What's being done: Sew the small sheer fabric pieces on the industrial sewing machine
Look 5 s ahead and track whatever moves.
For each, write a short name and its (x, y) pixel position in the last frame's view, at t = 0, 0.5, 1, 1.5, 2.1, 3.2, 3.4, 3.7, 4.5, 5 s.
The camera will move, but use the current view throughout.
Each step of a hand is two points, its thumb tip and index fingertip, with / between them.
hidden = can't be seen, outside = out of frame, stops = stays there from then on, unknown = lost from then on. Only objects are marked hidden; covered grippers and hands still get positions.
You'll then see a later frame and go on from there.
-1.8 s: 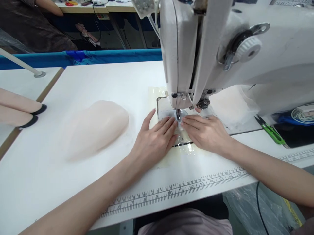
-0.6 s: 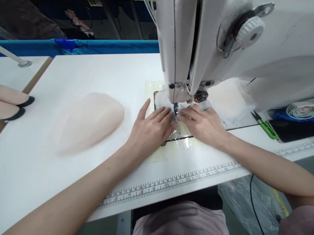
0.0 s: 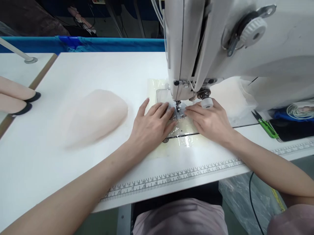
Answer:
sheer pale pink fabric piece: (179, 116) (176, 122) (176, 120) (175, 130) (174, 129) (171, 133) stops
left hand: (176, 121)/(175, 109) (167, 122)/(168, 113) (164, 125)/(158, 131) (175, 131)/(176, 120) (169, 124)/(166, 121) (175, 127)/(170, 129) (175, 126)/(174, 126) (176, 126)/(175, 126) (175, 126)/(175, 129) (177, 128)/(175, 130)
right hand: (195, 113)/(185, 112) (194, 117)/(186, 115) (189, 115)/(191, 122) (182, 134)/(181, 136) (182, 134)/(179, 126) (185, 126)/(182, 124) (186, 126)/(182, 125) (184, 127)/(182, 125) (186, 127)/(180, 128) (186, 127)/(179, 128)

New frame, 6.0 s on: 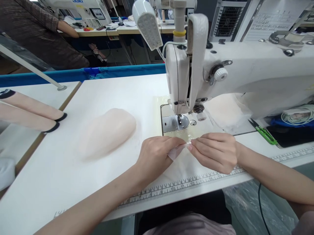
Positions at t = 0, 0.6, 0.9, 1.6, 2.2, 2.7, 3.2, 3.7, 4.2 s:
sheer pale pink fabric piece: (178, 152) (180, 138) (183, 135) (180, 133) stops
left hand: (184, 145)/(184, 146) (180, 141)/(178, 125) (181, 142)/(186, 136) (182, 141)/(186, 132) (181, 138)/(184, 130) (182, 137)/(185, 129) (184, 142)/(182, 134) (171, 131)/(179, 134) (179, 132)/(180, 138)
right hand: (191, 150)/(190, 152) (189, 132)/(186, 135) (187, 129)/(186, 132) (192, 129)/(186, 129) (192, 128)/(185, 125) (191, 128)/(185, 123) (191, 131)/(183, 129) (188, 128)/(183, 128) (185, 129)/(183, 130)

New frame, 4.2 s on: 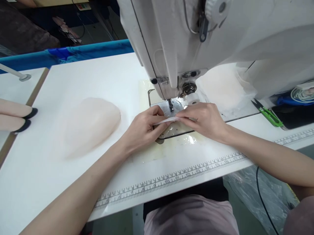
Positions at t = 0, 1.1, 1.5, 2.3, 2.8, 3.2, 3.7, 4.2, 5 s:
left hand: (169, 121)/(172, 127) (171, 131)/(177, 123) (169, 132)/(179, 124) (166, 126)/(176, 117) (164, 128)/(177, 119) (164, 124)/(174, 116) (165, 121)/(173, 113) (170, 126)/(161, 114) (162, 123)/(173, 116)
right hand: (176, 117)/(175, 118) (181, 121)/(180, 126) (184, 120)/(180, 126) (179, 117)/(177, 119) (176, 122)/(177, 118) (176, 119)/(177, 115) (176, 118)/(176, 112) (187, 112)/(180, 117) (182, 117)/(178, 113)

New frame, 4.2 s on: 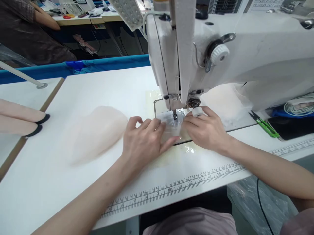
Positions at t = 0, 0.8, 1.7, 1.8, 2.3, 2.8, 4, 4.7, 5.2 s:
sheer pale pink fabric piece: (173, 127) (177, 126) (176, 125) (176, 125) (176, 123) (176, 123) (175, 125) (175, 123) (173, 144)
left hand: (175, 134)/(167, 123) (167, 131)/(177, 125) (167, 132)/(178, 124) (167, 132)/(178, 124) (169, 135)/(179, 127) (169, 134)/(178, 127) (168, 128)/(174, 119) (169, 125)/(171, 114) (168, 144)/(164, 145)
right hand: (191, 122)/(184, 126) (186, 126)/(182, 122) (184, 125)/(180, 118) (185, 126)/(180, 122) (185, 129)/(181, 132) (186, 129)/(181, 133) (180, 132)/(179, 126) (183, 126)/(178, 120) (186, 152)/(174, 132)

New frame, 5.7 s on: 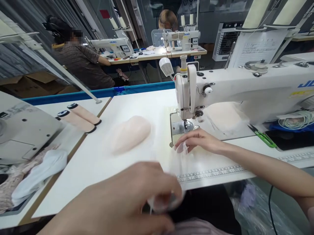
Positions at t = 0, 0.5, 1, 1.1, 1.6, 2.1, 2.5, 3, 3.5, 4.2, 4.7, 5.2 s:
sheer pale pink fabric piece: (174, 171) (161, 167) (122, 128) (126, 127) (134, 131) stops
sheer pale pink fabric piece: hidden hidden hidden hidden hidden hidden (222, 116) (224, 117) (232, 155) (204, 170) (196, 157) (187, 151)
left hand: (170, 197)/(172, 193) (152, 156)/(151, 160) (108, 114)/(116, 117) (114, 115)/(121, 117) (136, 140)/(130, 119) (137, 144)/(124, 120) (158, 141)/(163, 136) (225, 137)/(228, 130) (225, 133)/(227, 125) (205, 160)/(199, 173) (193, 151)/(188, 143) (187, 139)/(185, 137)
right hand: (182, 141)/(176, 147) (166, 145)/(157, 142) (139, 126)/(130, 111) (140, 126)/(133, 110) (144, 132)/(141, 117) (180, 141)/(170, 128) (242, 130)/(233, 124) (235, 122)/(228, 120) (232, 156)/(237, 159) (191, 143)/(214, 149) (182, 139)/(199, 150) unknown

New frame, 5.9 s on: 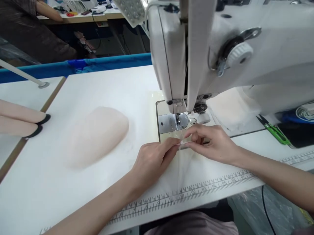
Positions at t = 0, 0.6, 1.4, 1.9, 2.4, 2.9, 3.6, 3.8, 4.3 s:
sheer pale pink fabric piece: (184, 160) (184, 162) (182, 170) (180, 155) (181, 155) (183, 153) (184, 152) (184, 152) (182, 143)
left hand: (176, 144)/(178, 144) (179, 147)/(177, 148) (181, 150)/(182, 150) (178, 145)/(181, 142) (184, 154)/(183, 148) (184, 153)/(184, 147) (185, 154)/(187, 145) (185, 154)/(186, 145) (181, 146)/(182, 134)
right hand: (187, 144)/(183, 140) (187, 147)/(181, 146) (189, 150)/(188, 152) (184, 135)/(183, 139) (176, 139)/(171, 125) (182, 141)/(179, 133) (199, 128)/(188, 123) (197, 124)/(190, 119) (188, 133)/(185, 127)

